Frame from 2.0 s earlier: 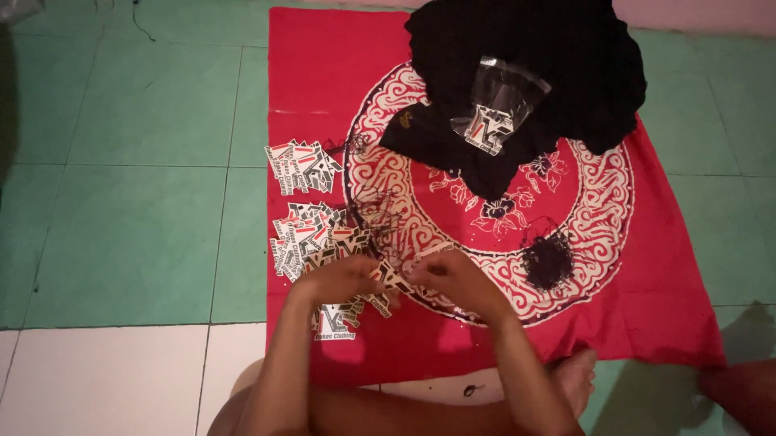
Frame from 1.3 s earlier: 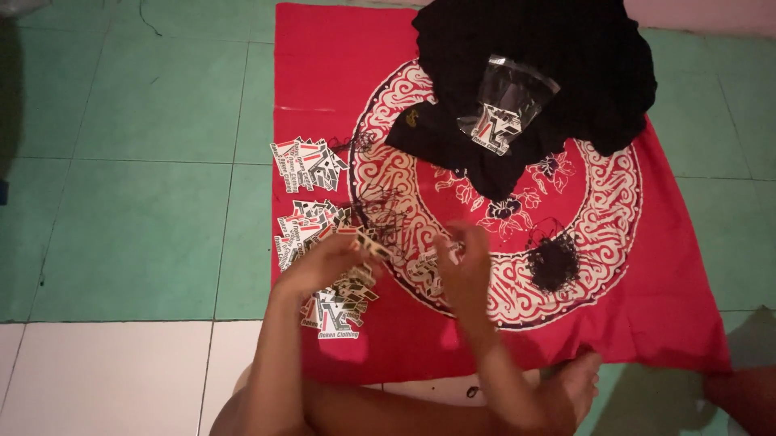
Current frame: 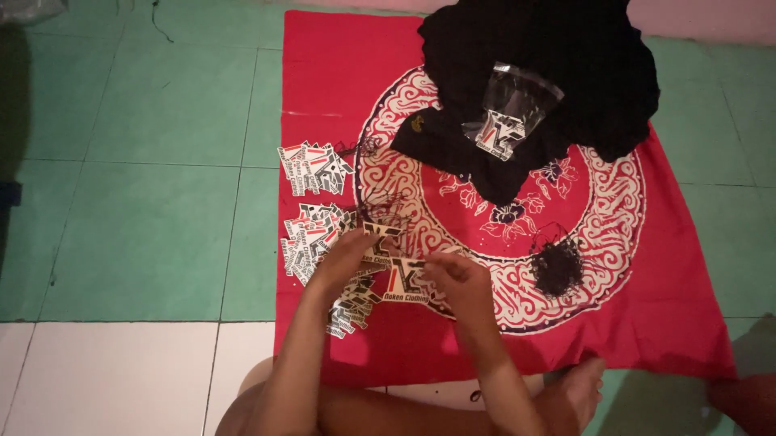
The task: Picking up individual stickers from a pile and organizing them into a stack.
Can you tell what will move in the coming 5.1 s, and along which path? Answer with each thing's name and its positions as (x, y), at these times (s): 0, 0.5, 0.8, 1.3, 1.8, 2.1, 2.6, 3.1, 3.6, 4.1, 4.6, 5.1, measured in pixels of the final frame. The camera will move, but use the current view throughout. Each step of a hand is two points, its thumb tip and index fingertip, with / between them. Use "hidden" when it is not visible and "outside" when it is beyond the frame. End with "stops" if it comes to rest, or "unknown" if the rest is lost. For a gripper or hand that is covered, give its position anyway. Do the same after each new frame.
stack of logo stickers: (381, 240) (389, 240) (393, 247) (394, 246) (394, 242) (391, 247) (388, 254) (384, 254) (390, 235) (358, 239) (305, 228) (309, 221)
white, black and red logo sticker: (406, 280) (390, 270) (395, 262) (395, 262) (392, 263) (387, 268) hidden hidden hidden hidden hidden hidden
left hand: (382, 229)/(365, 227) (388, 234)/(380, 237) (407, 264)/(404, 235) (383, 248)/(399, 240) (392, 248)/(389, 238) (395, 248)/(386, 238) (404, 275)/(385, 236) (404, 269)/(382, 241) (376, 226)/(374, 207) (331, 221)/(353, 228) (222, 204)/(299, 208) (233, 206)/(305, 185)
right hand: (422, 267)/(423, 254) (405, 262)/(413, 251) (402, 251)/(411, 246) (407, 247)/(416, 244) (403, 277)/(409, 249) (402, 274)/(399, 272) (430, 243)/(425, 249) (404, 263)/(406, 262) (409, 249)/(403, 250) (361, 254)/(355, 261) (362, 311)/(366, 294) (344, 314)/(346, 305)

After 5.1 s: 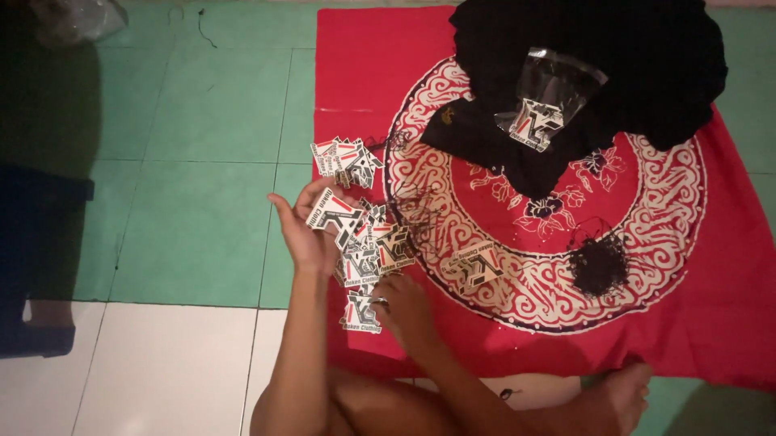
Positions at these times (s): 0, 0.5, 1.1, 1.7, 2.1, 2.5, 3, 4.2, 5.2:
stack of logo stickers: (336, 214) (360, 219) (365, 222) (360, 221) (364, 219) (371, 224) (376, 225) (326, 221) (339, 217)
white, black and red logo sticker: (367, 303) (394, 295) (371, 245) (365, 233) hidden hidden hidden hidden hidden
white, black and red logo sticker: hidden hidden hidden hidden hidden hidden hidden (368, 269) (394, 275)
left hand: (266, 200)/(332, 180) (296, 199)/(359, 191) (298, 212)/(375, 192) (342, 194)/(354, 189) (359, 201)/(358, 190) (374, 203)/(370, 193) (358, 195)/(373, 199) (268, 196)/(326, 192) (282, 193)/(340, 194)
right hand: (372, 306)/(374, 297) (408, 296)/(400, 278) (375, 245)/(378, 246) (376, 254)/(377, 255) (386, 256)/(391, 254) (363, 263)/(397, 235) (365, 257)/(400, 218) (383, 265)/(382, 258) (409, 280)/(413, 260)

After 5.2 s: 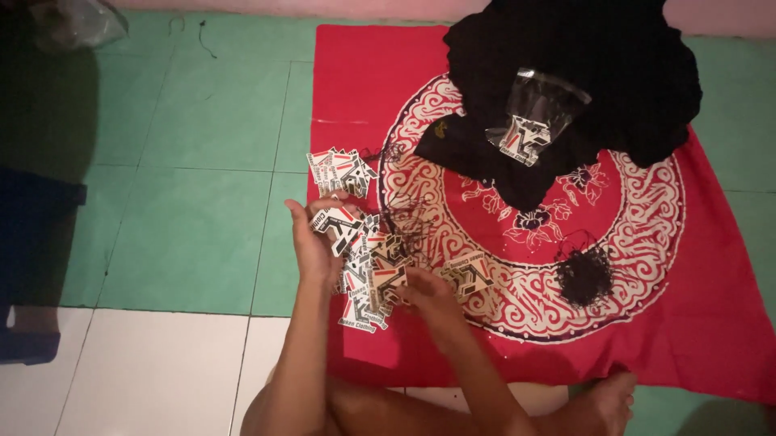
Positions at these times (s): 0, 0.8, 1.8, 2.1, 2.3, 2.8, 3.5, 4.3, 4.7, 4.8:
stack of logo stickers: (337, 226) (348, 222) (343, 228) (348, 228) (354, 230) (341, 231) (331, 229) (337, 227) stops
white, black and red logo sticker: (389, 285) (357, 223) hidden hidden hidden hidden hidden hidden hidden hidden
left hand: (281, 202)/(338, 204) (349, 206)/(349, 182) (302, 200)/(337, 200) (313, 199)/(350, 206) (317, 199)/(363, 205) (289, 199)/(343, 204) (277, 201)/(328, 204) (281, 201)/(334, 203) stops
right hand: (404, 289)/(407, 270) (351, 238)/(367, 220) (372, 245)/(372, 239) (351, 254)/(339, 235) (350, 256)/(347, 240) (362, 256)/(385, 210) (375, 266)/(372, 280) (360, 309)/(349, 304) (351, 304)/(350, 293) (357, 296)/(355, 295)

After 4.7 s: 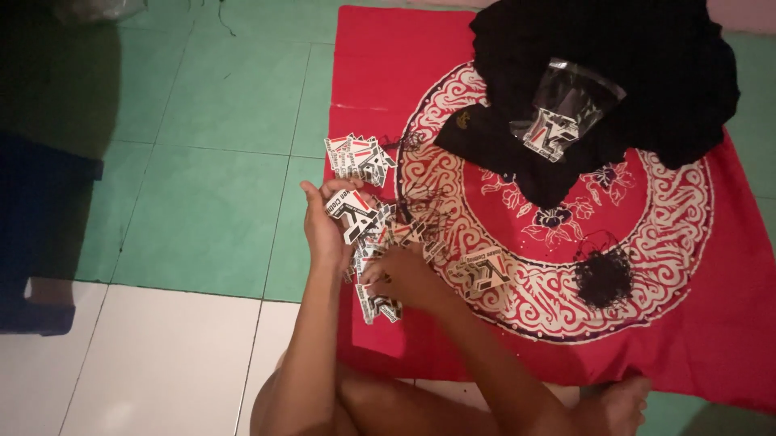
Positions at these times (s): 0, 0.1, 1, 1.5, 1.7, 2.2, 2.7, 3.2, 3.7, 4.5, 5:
stack of logo stickers: (353, 214) (355, 214) (388, 232) (388, 237) (388, 238) (391, 241) (389, 234) (388, 238) (389, 242) (374, 219) (367, 215)
white, black and red logo sticker: (369, 299) (369, 290) (413, 216) (396, 214) (396, 218) (394, 231) hidden hidden hidden hidden hidden
left hand: (300, 184)/(353, 189) (301, 184)/(355, 188) (343, 191)/(403, 201) (338, 188)/(381, 209) (342, 186)/(375, 207) (344, 186)/(390, 196) (328, 198)/(377, 201) (327, 194)/(397, 190) (343, 191)/(406, 198) (337, 185)/(371, 174) (330, 183)/(359, 170)
right hand: (364, 294)/(363, 282) (370, 286)/(368, 285) (426, 209)/(430, 188) (412, 212)/(414, 191) (410, 218)/(410, 201) (406, 226)/(405, 212) (382, 272)/(391, 205) (379, 267)/(384, 211) (391, 231)/(390, 219) (376, 253)/(387, 246) (402, 254)/(413, 236)

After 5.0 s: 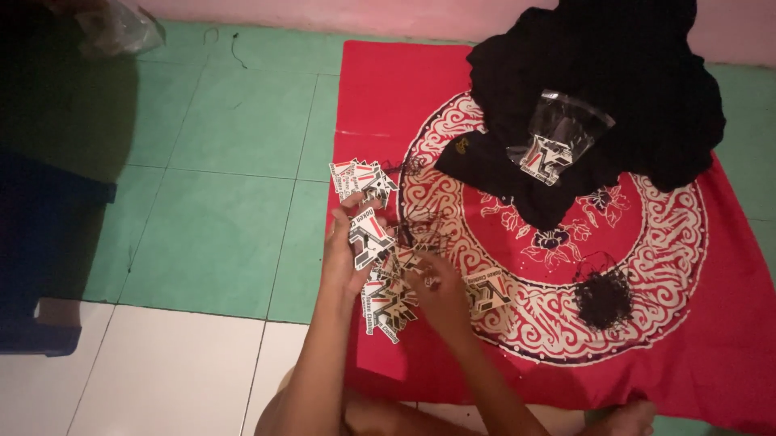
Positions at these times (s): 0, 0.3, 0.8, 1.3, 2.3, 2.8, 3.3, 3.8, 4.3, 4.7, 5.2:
stack of logo stickers: (370, 237) (376, 242) (365, 236) (385, 246) (381, 241) (384, 242) (380, 242) (377, 238) (350, 236) stops
left hand: (334, 207)/(362, 195) (341, 208)/(373, 200) (327, 208)/(355, 199) (351, 210)/(388, 208) (349, 208)/(393, 215) (347, 211)/(398, 212) (332, 230)/(398, 205) (342, 238)/(389, 212) (315, 227)/(353, 199) (300, 227)/(346, 202) (299, 222)/(348, 200)
right hand: (404, 275)/(415, 257) (405, 249)/(404, 240) (415, 266)/(415, 260) (379, 270)/(380, 260) (387, 264)/(392, 262) (377, 269)/(380, 257) (377, 268)/(376, 255) (369, 268)/(373, 255) (379, 315)/(380, 300) (380, 312)/(374, 297) (390, 319)/(370, 300)

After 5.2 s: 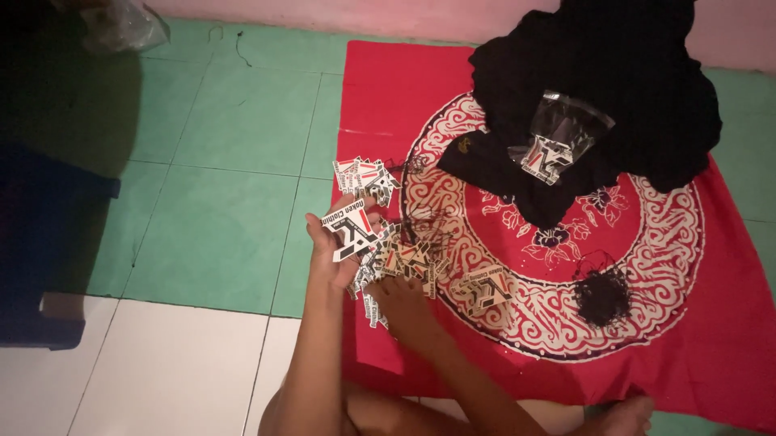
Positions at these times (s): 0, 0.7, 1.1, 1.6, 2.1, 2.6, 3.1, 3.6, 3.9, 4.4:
stack of logo stickers: (350, 230) (357, 231) (368, 235) (396, 255) (395, 253) (393, 248) (393, 248) (379, 232) (370, 230) (376, 235)
white, black and red logo sticker: (375, 303) (375, 302) (432, 255) (415, 239) (401, 243) hidden hidden hidden hidden hidden
left hand: (304, 216)/(352, 195) (312, 215)/(359, 195) (327, 215)/(380, 195) (368, 226)/(414, 212) (363, 212)/(424, 197) (361, 222)/(412, 211) (359, 218)/(412, 210) (344, 208)/(387, 204) (327, 213)/(370, 204) (335, 221)/(376, 205)
right hand: (392, 314)/(372, 295) (394, 317)/(366, 287) (439, 269)/(431, 244) (423, 240)/(420, 224) (404, 236)/(405, 223) (395, 237)/(396, 223) (397, 236)/(392, 229) (415, 245)/(419, 243) (372, 267)/(392, 253) (387, 256)/(389, 247)

